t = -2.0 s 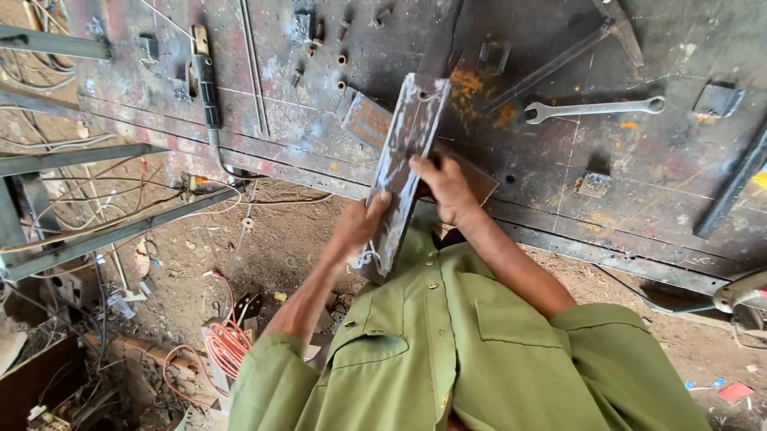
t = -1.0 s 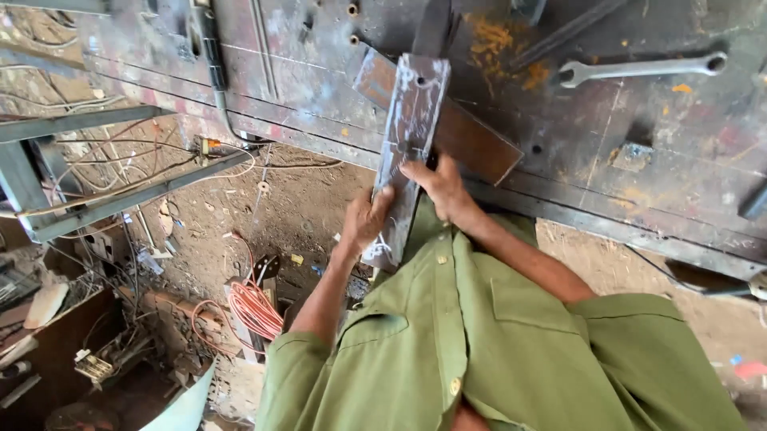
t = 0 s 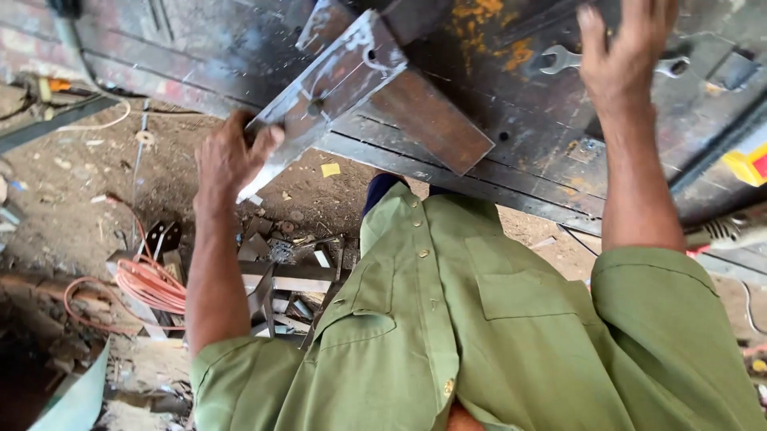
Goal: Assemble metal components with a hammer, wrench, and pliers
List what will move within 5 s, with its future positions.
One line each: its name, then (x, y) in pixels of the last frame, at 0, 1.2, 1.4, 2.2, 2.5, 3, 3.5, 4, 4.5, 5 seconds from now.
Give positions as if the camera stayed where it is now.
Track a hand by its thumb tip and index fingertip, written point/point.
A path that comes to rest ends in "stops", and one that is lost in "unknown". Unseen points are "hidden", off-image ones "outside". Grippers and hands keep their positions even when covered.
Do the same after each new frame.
rectangular steel tube with holes and white marks: (314, 104) (346, 139) (344, 144) (338, 136) (343, 138) (360, 161) (356, 163) (348, 166) (344, 155) (347, 146)
locking pliers: (419, 14) (454, 31) (446, 39) (455, 21) (450, 22) (409, 26) (411, 15) outside (390, 1) outside
pointed metal hammer: (554, 17) (580, 23) (688, 26) outside outside outside (676, 120) outside outside (713, 26)
dark hex bolt: (315, 105) hidden hidden hidden hidden (363, 143) (354, 143) hidden hidden hidden
left hand: (273, 136)/(257, 119) (329, 179)/(313, 158) (321, 168)/(311, 159) (328, 173)/(314, 156) (331, 176)/(315, 153) (346, 198)/(343, 181) (337, 171)/(357, 188) (328, 168)/(356, 189) (325, 154)/(350, 173) (324, 146)/(341, 161)

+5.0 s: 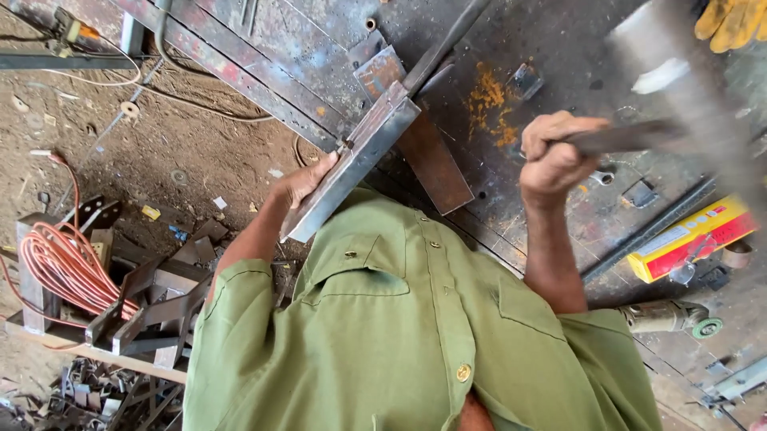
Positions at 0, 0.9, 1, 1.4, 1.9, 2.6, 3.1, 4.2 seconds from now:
rectangular steel tube with holes and white marks: (351, 163) (373, 177) (371, 180) (374, 171) (373, 168) (371, 139) (363, 185) (353, 158)
locking pliers: (430, 63) (481, 116) (484, 133) (489, 120) (483, 122) (485, 108) (479, 141) (472, 117)
pointed metal hammer: (641, 135) (587, 134) (580, 122) (581, 137) (573, 134) (634, 122) stops
dark hex bolt: hidden hidden hidden hidden hidden (379, 138) (367, 171) hidden
left hand: (334, 155)/(340, 176) (360, 202)/(338, 186) (354, 199)/(338, 185) (353, 194)/(338, 177) (362, 183)/(340, 171) (355, 137)/(333, 134) (346, 162)/(337, 192) (344, 182)/(311, 164)
right hand: (553, 121)/(533, 130) (580, 175)/(578, 184) (575, 170)/(575, 176) (565, 184)/(571, 189) (571, 184)/(567, 186) (510, 122)/(521, 97) (503, 138)/(540, 118) (513, 120)/(533, 91)

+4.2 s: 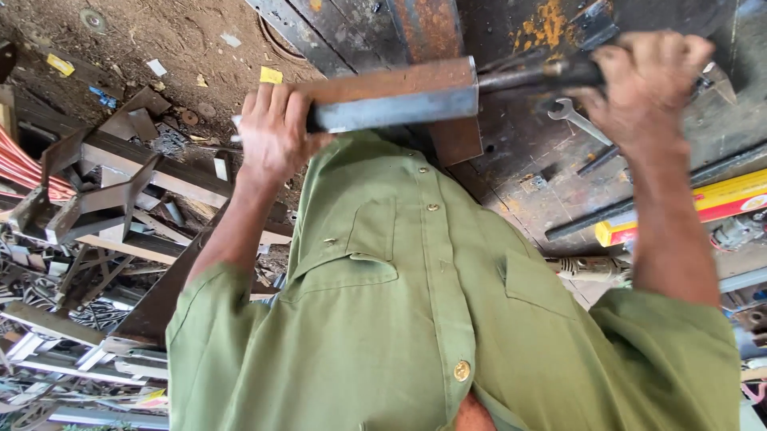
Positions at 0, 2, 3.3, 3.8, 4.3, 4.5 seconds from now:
rectangular steel tube with holes and white marks: (362, 102) (393, 135) (521, 75) (480, 104) (466, 105) (461, 104)
locking pliers: (521, 78) (502, 94) (497, 169) (442, 147) (437, 140) (433, 136)
left hand: (348, 133)/(306, 99) (363, 142)/(342, 130) unknown
right hand: (562, 82)/(600, 50) (552, 103)/(584, 27) (482, 169)/(486, 171) (438, 156)/(424, 164) (421, 155)/(415, 157) (416, 149)/(415, 151)

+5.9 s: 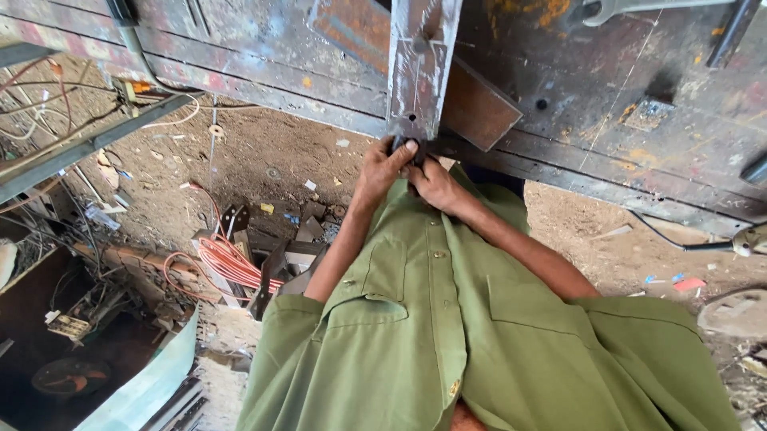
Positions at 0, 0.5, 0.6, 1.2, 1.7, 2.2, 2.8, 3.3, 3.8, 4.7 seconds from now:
rectangular steel tube with holes and white marks: (423, 42) (429, 44) (426, 43) (436, 46) (441, 41) (437, 41) (435, 41) (439, 45) (434, 45) outside
silver combination wrench: (635, 5) (635, 5) (635, 5) (655, 33) (466, 171) (393, 157) (433, 146) (480, 75) outside outside
dark hex bolt: (427, 34) (431, 35) (428, 36) (437, 40) (439, 34) (433, 43) (436, 39) (449, 36) (460, 23) (430, 3)
left hand: (420, 145)/(417, 141) (419, 153)/(411, 145) (417, 153)/(414, 140) (424, 153)/(422, 146) (436, 148)/(431, 145) (427, 148)/(427, 149) (430, 149)/(431, 149) (419, 152)/(421, 158) (418, 148)/(408, 162) (409, 142)/(410, 139)
right hand: (406, 168)/(408, 180) (479, 155)/(476, 156) (556, 118)/(555, 116) (673, 11)/outside (479, 103)/(476, 112) (455, 101)/(454, 111) (465, 96)/(462, 108) (503, 63)/(529, 66) outside (432, 12)/outside

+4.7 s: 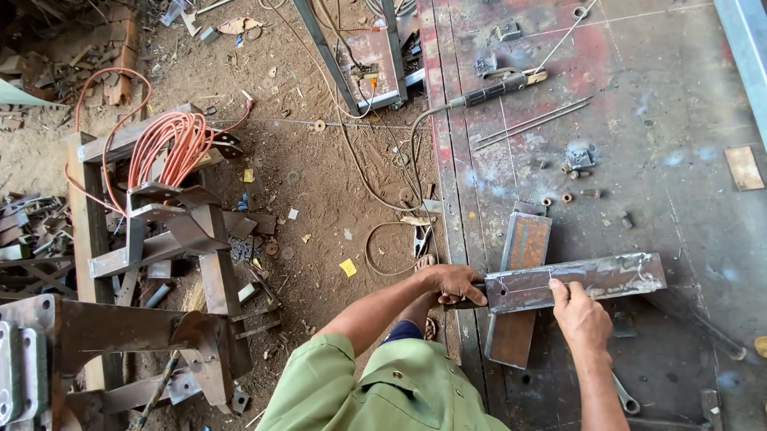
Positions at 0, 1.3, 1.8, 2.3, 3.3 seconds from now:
rectangular steel tube with holes and white marks: (575, 283) (534, 293) (545, 289) (542, 299) (519, 303)
locking pliers: (471, 293) (473, 300) (474, 301) (470, 303) (471, 344)
dark hex bolt: (555, 283) hidden (586, 288) (586, 333) (570, 334)
left hand: (483, 303)/(475, 302) (484, 310)/(474, 310) (477, 309)/(472, 312) (452, 311)/(446, 316) (439, 362)/(437, 367)
right hand: (557, 286)/(567, 299) (560, 304)/(552, 293) (576, 305)/(576, 295) (582, 353)/(591, 345) (555, 359)/(563, 349)

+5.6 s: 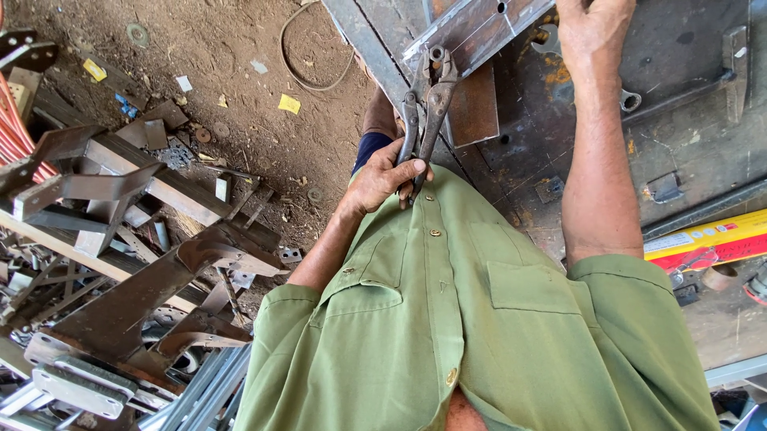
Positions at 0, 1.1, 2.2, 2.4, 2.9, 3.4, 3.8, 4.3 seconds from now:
rectangular steel tube with holes and white marks: (494, 19) (554, 12) stops
locking pliers: (425, 114) (437, 170) (443, 183) (467, 150) (474, 128) stops
small steel nut: (436, 54) hidden hidden hidden (488, 70) (489, 67) (496, 64) (484, 65)
left hand: (426, 164)/(429, 147) (486, 224)/(492, 192) (465, 94)/(482, 137) (485, 77)/(494, 83) (482, 61)/(486, 63) (485, 57)/(483, 66) (489, 52)/(487, 62) (497, 52)/(485, 71)
right hand: outside (430, 224)/(435, 218) (430, 229)/(428, 220) (428, 232)/(426, 148) (441, 201)/(416, 171) (449, 206)/(414, 167) (447, 203)/(414, 168) (445, 197)/(428, 185)

